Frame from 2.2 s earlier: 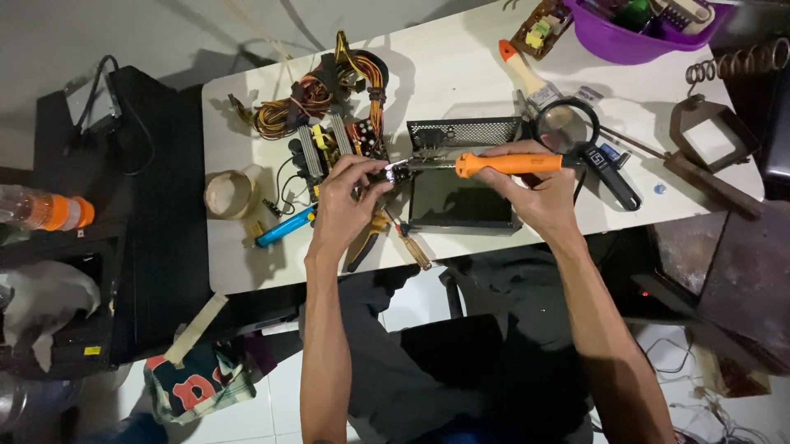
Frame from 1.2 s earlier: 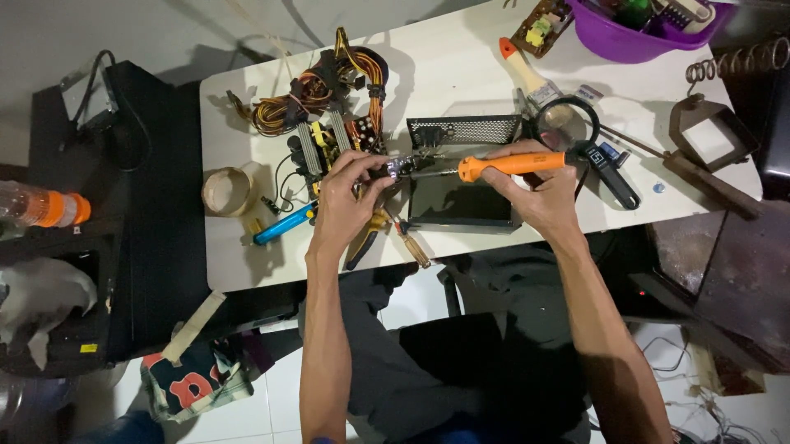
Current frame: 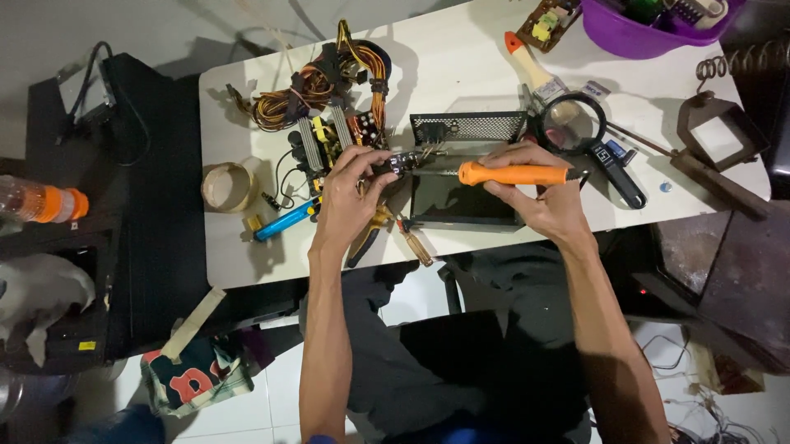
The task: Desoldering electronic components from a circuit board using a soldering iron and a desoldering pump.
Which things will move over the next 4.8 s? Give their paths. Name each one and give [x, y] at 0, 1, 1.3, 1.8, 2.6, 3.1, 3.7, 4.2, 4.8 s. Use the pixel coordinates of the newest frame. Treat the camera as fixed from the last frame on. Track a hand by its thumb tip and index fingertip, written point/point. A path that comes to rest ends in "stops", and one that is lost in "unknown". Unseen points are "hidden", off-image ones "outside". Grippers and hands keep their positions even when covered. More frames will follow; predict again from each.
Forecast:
orange soldering iron: [504, 174] [503, 175] [505, 172] [501, 178] [529, 159] [592, 128] [600, 131] [610, 139] [613, 200]
right hand: [485, 182]/[491, 166] [482, 186]/[486, 165] [486, 184]/[491, 162] [480, 190]/[483, 169] [509, 164]/[522, 137] [593, 130]/[601, 118] [589, 133]/[605, 117] [593, 139]/[606, 119] [582, 192]/[600, 173]

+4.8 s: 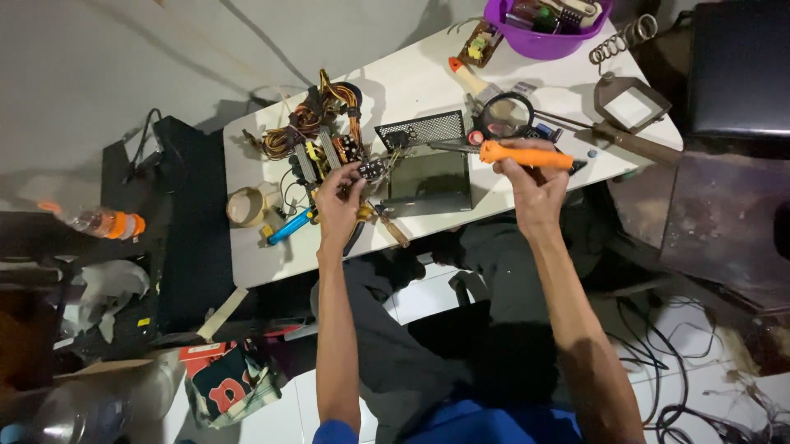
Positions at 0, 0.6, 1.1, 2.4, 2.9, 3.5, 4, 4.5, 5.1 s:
orange soldering iron: [512, 154] [544, 185] [729, 116] [708, 9] [711, 46] [696, 46] stops
small yellow transformer component: [265, 231] [265, 231] [265, 231] [265, 231] [265, 231] [265, 231] [265, 231] [257, 232] [246, 233]
left hand: [363, 178]/[361, 161] [365, 183]/[359, 166] [337, 200]/[331, 188] [290, 230]/[300, 222] unknown
right hand: [504, 158]/[515, 142] [540, 191]/[555, 180] [729, 116]/[745, 107] [698, 1]/[695, 28] [699, 44]/[694, 53] [518, 175]/[515, 171] [507, 185]/[505, 182] stops

